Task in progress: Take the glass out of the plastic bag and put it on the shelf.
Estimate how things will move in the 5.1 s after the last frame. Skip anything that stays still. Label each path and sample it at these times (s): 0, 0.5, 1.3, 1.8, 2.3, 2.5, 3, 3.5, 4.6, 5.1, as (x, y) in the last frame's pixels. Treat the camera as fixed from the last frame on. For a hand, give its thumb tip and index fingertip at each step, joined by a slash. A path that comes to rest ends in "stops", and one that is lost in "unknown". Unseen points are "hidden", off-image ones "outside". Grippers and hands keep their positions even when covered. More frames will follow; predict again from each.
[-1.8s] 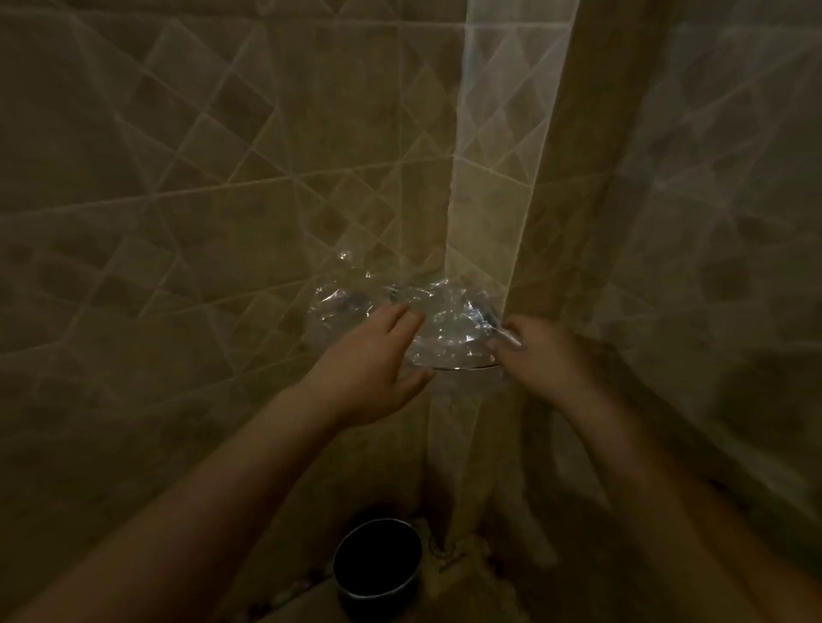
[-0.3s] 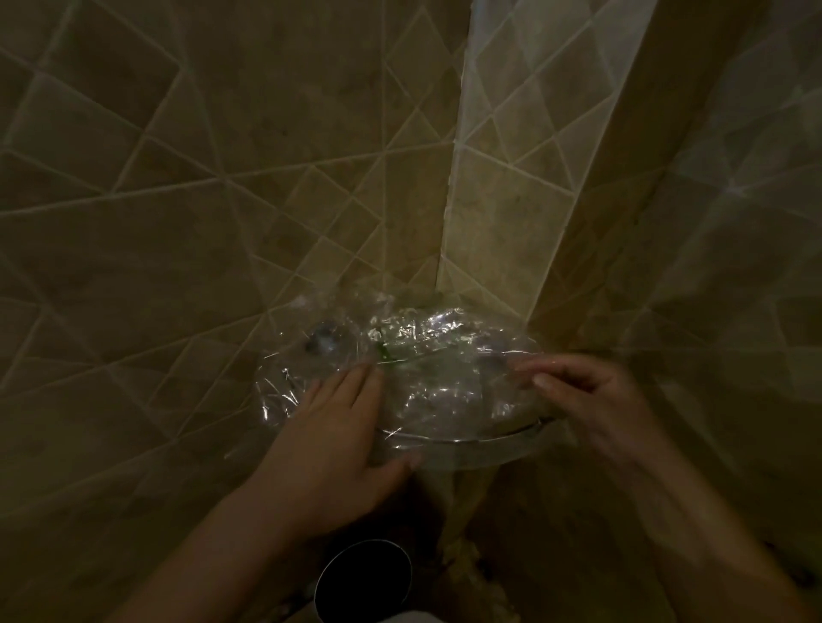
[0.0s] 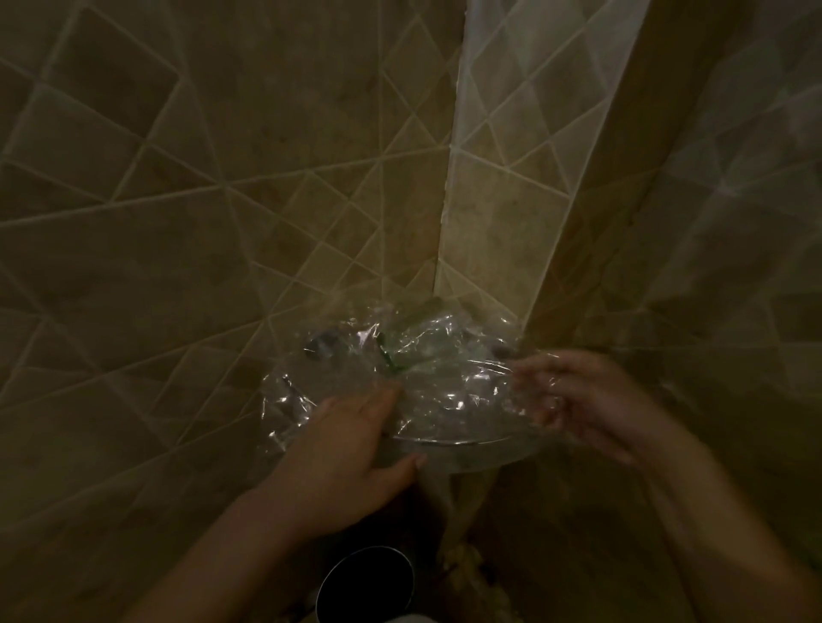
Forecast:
clear plastic bag: (408, 382) (407, 384) (396, 383) (392, 393) (389, 392) (389, 394) (382, 396) (377, 406) (367, 411) (326, 466)
clear drinking glass: (460, 405) (489, 382) (458, 289) (454, 311) stops
green drinking glass: (424, 344) (424, 344) (433, 374) (440, 395) (436, 399) (438, 402) (517, 372) (382, 293) (382, 319) (376, 319)
left hand: (427, 461)/(410, 379) (425, 465)/(405, 411) (463, 386)/(444, 340) (449, 394)/(433, 356) (413, 421)/(407, 354) (418, 451)/(402, 365) (426, 476)/(416, 399) (411, 467)/(406, 395) (377, 477)/(392, 460) (346, 538)/(367, 501)
right hand: (529, 383)/(511, 375) (523, 364)/(525, 379) (464, 293)/(476, 300) (459, 323)/(472, 330) (528, 308)/(515, 289) (515, 416)/(501, 408) (536, 381)/(543, 385) (394, 310)/(401, 295) (380, 344)/(370, 277) (378, 340)/(382, 260)

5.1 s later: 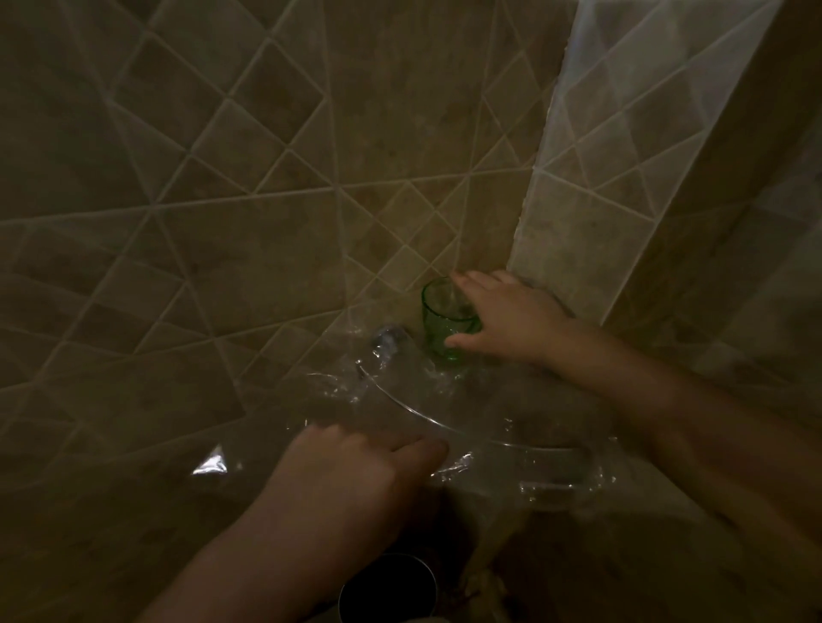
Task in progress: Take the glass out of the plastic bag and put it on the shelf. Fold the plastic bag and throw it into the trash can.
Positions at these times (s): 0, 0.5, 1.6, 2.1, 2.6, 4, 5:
clear plastic bag: (405, 437) (479, 260) (484, 388) (514, 389) (493, 445) (492, 550) outside
green drinking glass: (451, 317) (465, 339) stops
left hand: (421, 499)/(436, 475) (315, 320)/(341, 307) (390, 355)/(400, 369) (478, 314)/(487, 273) (536, 317)/(519, 309) (369, 483)/(385, 512) outside/(357, 613)
right hand: (445, 340)/(455, 267) (642, 277)/(585, 271) (592, 403)/(563, 399) (617, 374)/(595, 387) (583, 422)/(572, 427) (619, 536)/(611, 533) outside

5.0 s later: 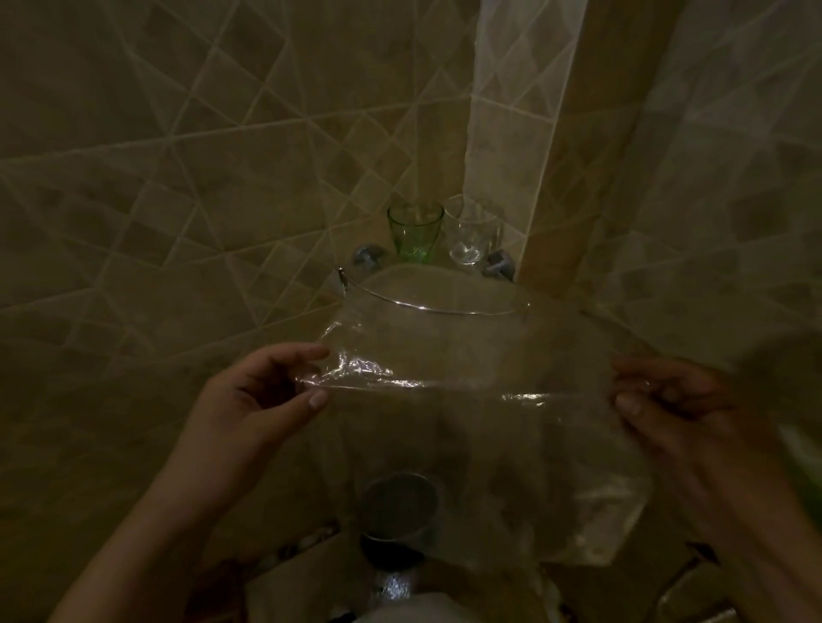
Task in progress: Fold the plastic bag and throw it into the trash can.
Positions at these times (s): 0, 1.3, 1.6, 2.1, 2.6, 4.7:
clear plastic bag: (469, 405) (490, 386) (501, 385) (505, 414) (495, 431) (397, 520)
left hand: (323, 402)/(327, 352) (456, 389)/(359, 313) (473, 426)/(445, 366) (458, 411)/(456, 409) (437, 410)/(438, 418) (387, 530)/(390, 531)
right hand: (625, 410)/(621, 366) (534, 374)/(528, 367) (558, 392)/(545, 375) (563, 391)/(552, 397) (555, 397)/(552, 416) (414, 520)/(415, 528)

